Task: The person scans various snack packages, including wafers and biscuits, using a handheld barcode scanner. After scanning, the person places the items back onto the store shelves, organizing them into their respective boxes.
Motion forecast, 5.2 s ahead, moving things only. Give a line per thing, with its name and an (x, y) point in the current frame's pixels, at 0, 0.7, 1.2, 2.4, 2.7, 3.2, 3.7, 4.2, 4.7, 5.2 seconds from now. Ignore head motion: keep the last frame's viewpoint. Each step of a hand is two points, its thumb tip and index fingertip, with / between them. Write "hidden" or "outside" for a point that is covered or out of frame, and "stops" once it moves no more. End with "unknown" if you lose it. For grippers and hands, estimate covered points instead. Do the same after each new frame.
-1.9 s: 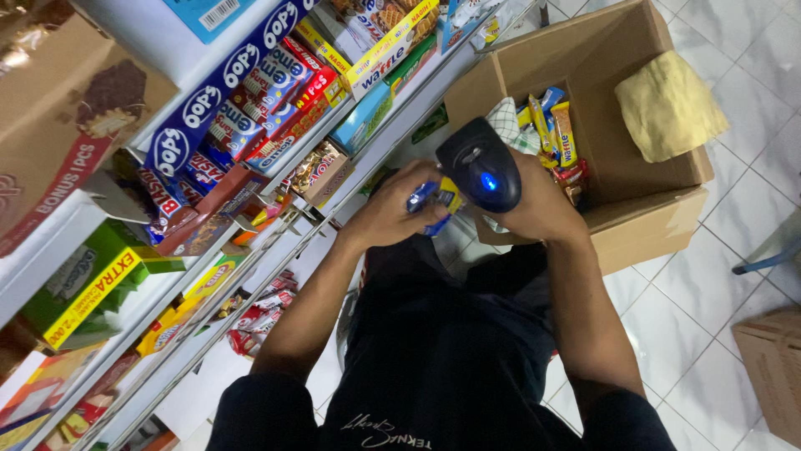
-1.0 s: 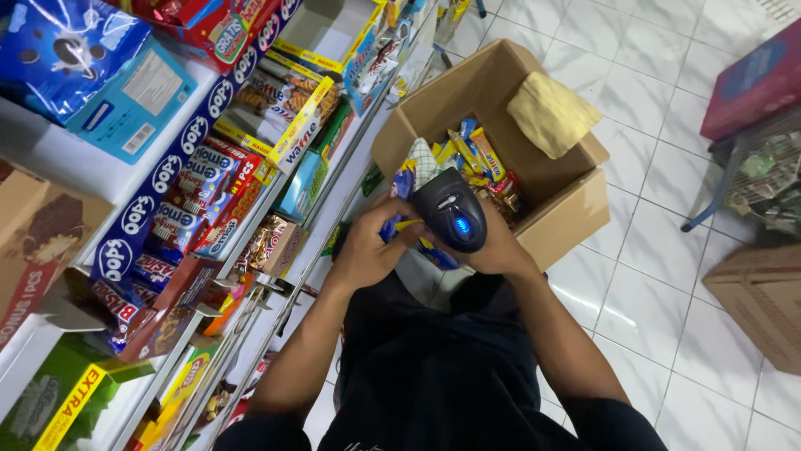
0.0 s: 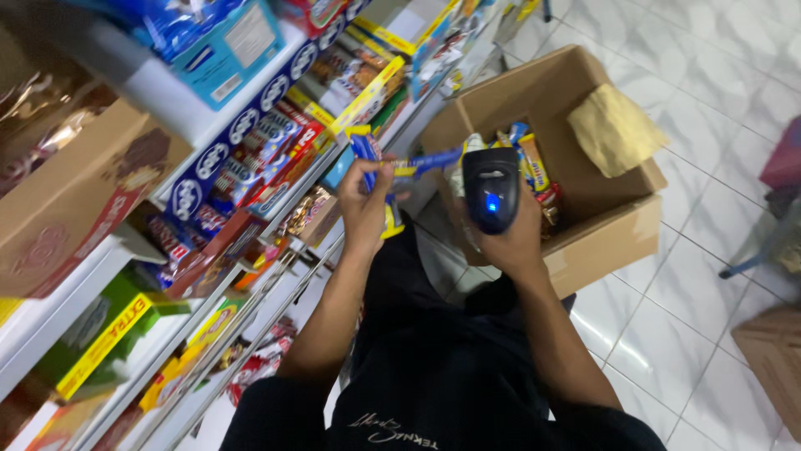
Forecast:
black barcode scanner: (491, 189) (430, 227) (440, 215) (485, 172) (529, 108) outside outside outside outside outside
blue and yellow Blastoz bar: (425, 163) (409, 162) (402, 161) (421, 157) (469, 50) outside outside outside stops
blue and yellow Blastoz bar: (373, 178) (368, 174) (363, 174) (386, 153) (410, 70) outside outside outside outside outside
left hand: (388, 168)/(387, 174) (373, 169)/(378, 170) (370, 172)/(375, 174) (427, 168)/(411, 159) (446, 94)/(442, 70) (452, 18)/outside (458, 8)/outside (461, 4)/outside (459, 1)/outside (459, 3)/outside
right hand: (463, 208)/(484, 181) (403, 254)/(410, 245) (414, 241)/(418, 222) (451, 206)/(461, 172) (479, 134)/(498, 104) outside outside outside outside outside

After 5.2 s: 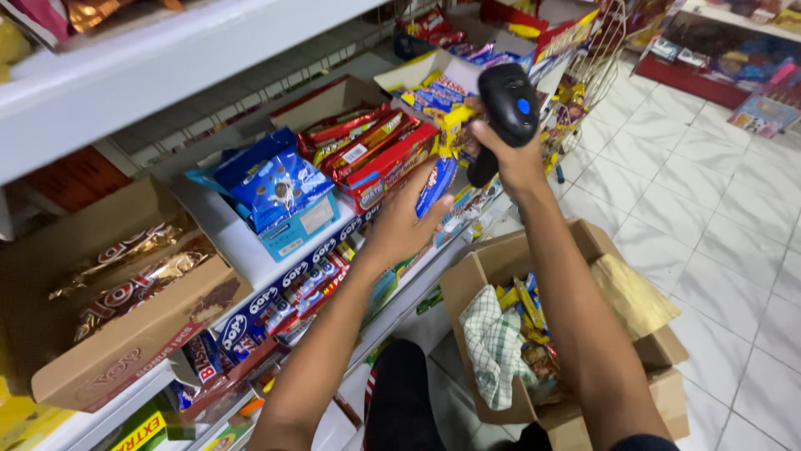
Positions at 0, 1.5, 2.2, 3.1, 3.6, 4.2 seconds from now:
black barcode scanner: (508, 105) (483, 358) (479, 353) (486, 362) (512, 359) (543, 334)
blue and yellow Blastoz bar: (434, 185) (397, 336) (400, 342) (412, 342) (434, 323) (474, 285)
left hand: (446, 200)/(438, 165) (412, 350)/(401, 328) (420, 360)/(411, 336) (433, 362)/(425, 331) (450, 340)/(446, 318) (492, 300)/(486, 288)
right hand: (474, 128)/(481, 100) (444, 369)/(454, 355) (439, 373)/(456, 350) (446, 378)/(464, 357) (484, 370)/(489, 354) (521, 341)/(518, 328)

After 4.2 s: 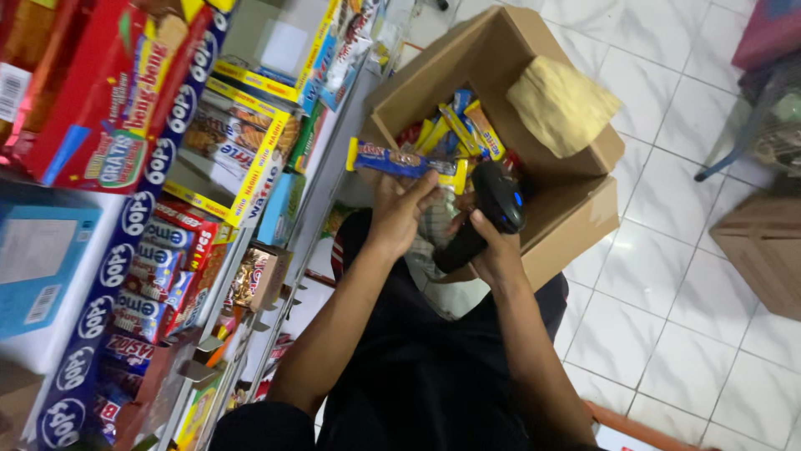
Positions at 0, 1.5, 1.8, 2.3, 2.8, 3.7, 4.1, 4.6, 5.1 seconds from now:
black barcode scanner: (497, 198) (450, 263) (449, 248) (445, 265) (454, 245) outside outside outside outside
blue and yellow Blastoz bar: (407, 164) (374, 183) (375, 172) (371, 183) (395, 247) outside outside outside outside
left hand: (432, 176)/(422, 161) (402, 197)/(389, 171) (402, 187)/(388, 161) (398, 199)/(387, 172) (383, 233)/(398, 223) (284, 53)/outside (280, 49)/outside (293, 48)/outside (303, 33)/outside
right hand: (474, 216)/(469, 197) (418, 286)/(422, 273) (418, 272)/(422, 259) (415, 290)/(417, 276) (436, 279)/(441, 233) outside outside outside outside

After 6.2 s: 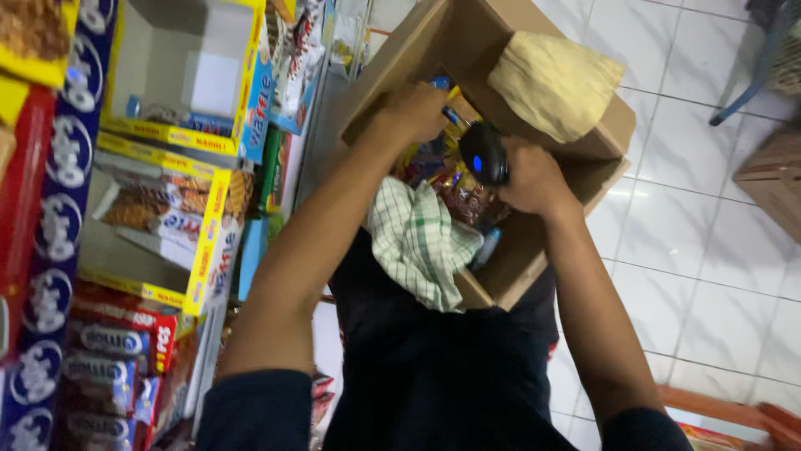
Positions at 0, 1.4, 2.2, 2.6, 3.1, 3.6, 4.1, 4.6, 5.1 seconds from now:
black barcode scanner: (483, 154) (482, 143) (497, 185) (482, 226) (451, 276) (438, 294) (504, 252) (516, 245) (471, 269)
yellow waffle bar: hidden hidden (422, 199) (418, 230) (392, 266) (383, 288) (376, 262) (384, 286) (344, 312)
yellow waffle bar: hidden hidden (423, 144) (386, 189) (337, 228) (328, 251) (279, 252) (313, 262) (292, 279)
left hand: (442, 123)/(433, 114) (441, 151)/(439, 139) (424, 197)/(430, 172) (422, 249)/(422, 213) (394, 278)/(380, 237) (388, 295)/(377, 267) (371, 283)/(362, 252) (397, 292)/(384, 265) (390, 296)/(368, 278)
right hand: (499, 186)/(496, 150) (482, 174)/(489, 141) (444, 208)/(453, 198) (431, 250)/(439, 226) (403, 304)/(421, 285) (403, 326)/(409, 293) (448, 274)/(467, 244) (454, 263)/(471, 240) (411, 289)/(425, 272)

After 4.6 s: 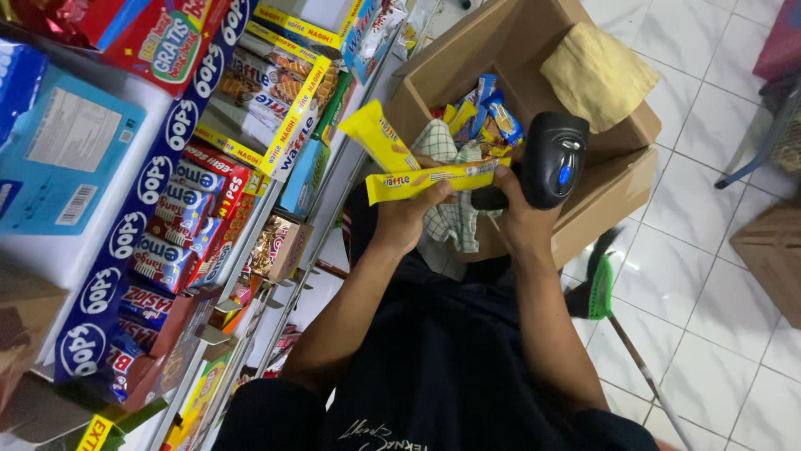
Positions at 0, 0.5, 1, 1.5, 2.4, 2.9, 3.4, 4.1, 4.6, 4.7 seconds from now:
black barcode scanner: (553, 159) (513, 171) (476, 165) (466, 147) (430, 209) (432, 210) (465, 157) (479, 180) (465, 184) (460, 178)
yellow waffle bar: (434, 180) (394, 196) (364, 197) (364, 193) (356, 190) (353, 193) (362, 200) (379, 187) (389, 150) (392, 149)
yellow waffle bar: (384, 142) (361, 156) (330, 162) (312, 171) (302, 175) (298, 177) (309, 175) (347, 173) (328, 179) (326, 175)
left hand: (445, 184)/(438, 164) (436, 190)/(420, 175) (406, 187)/(387, 176) (394, 190)/(386, 179) (378, 186)/(367, 173) (375, 189)/(366, 176) (385, 203)/(379, 188) (418, 211)/(408, 193) (396, 194)/(393, 188) (395, 194)/(390, 187)
right hand: (497, 172)/(516, 152) (457, 185)/(473, 170) (427, 186)/(439, 171) (420, 172)/(431, 155) (413, 243)/(419, 235) (413, 244)/(422, 234) (427, 192)/(434, 171) (436, 205)/(448, 184) (427, 209)/(436, 189) (421, 209)/(427, 191)

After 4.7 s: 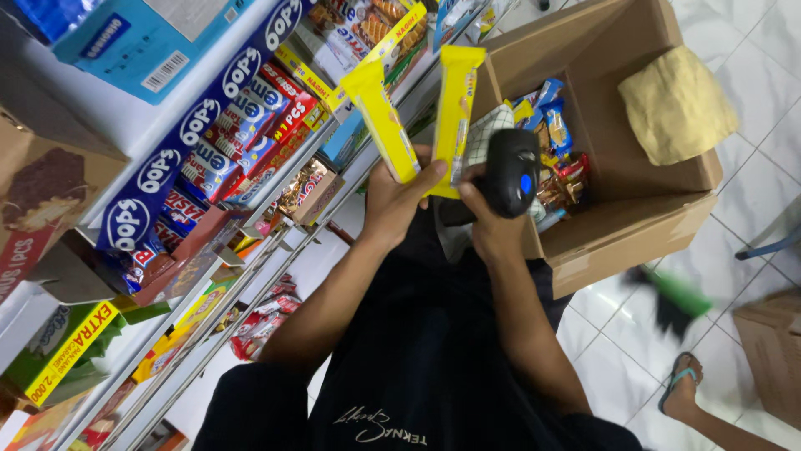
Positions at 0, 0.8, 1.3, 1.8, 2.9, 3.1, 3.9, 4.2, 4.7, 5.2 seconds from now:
black barcode scanner: (511, 173) (519, 143) (536, 147) (501, 150) (451, 208) (498, 178) (461, 166) (456, 168) (464, 173) (466, 169)
yellow waffle bar: (456, 120) (473, 130) (487, 129) (458, 131) (439, 141) (433, 165) (411, 188) (408, 191) (417, 195) (420, 194)
yellow waffle bar: (382, 121) (396, 118) (383, 114) (356, 108) (348, 112) (375, 110) (326, 123) (324, 127) (328, 132) (348, 115)
left hand: (442, 165)/(437, 158) (444, 182)/(428, 130) (443, 169)/(423, 126) (414, 153)/(404, 116) (400, 151)/(395, 118) (405, 162)/(409, 123) (395, 167)/(378, 145) (390, 168)/(376, 150) (397, 174)/(381, 151) (399, 164)/(387, 143)
right hand: (460, 190)/(473, 174) (478, 151)/(495, 139) (485, 146)/(511, 133) (458, 165)/(470, 152) (419, 238)/(428, 224) (452, 201)/(470, 168) (410, 185)/(427, 157) (407, 189)/(422, 160) (419, 191)/(435, 161) (421, 192)/(435, 159)

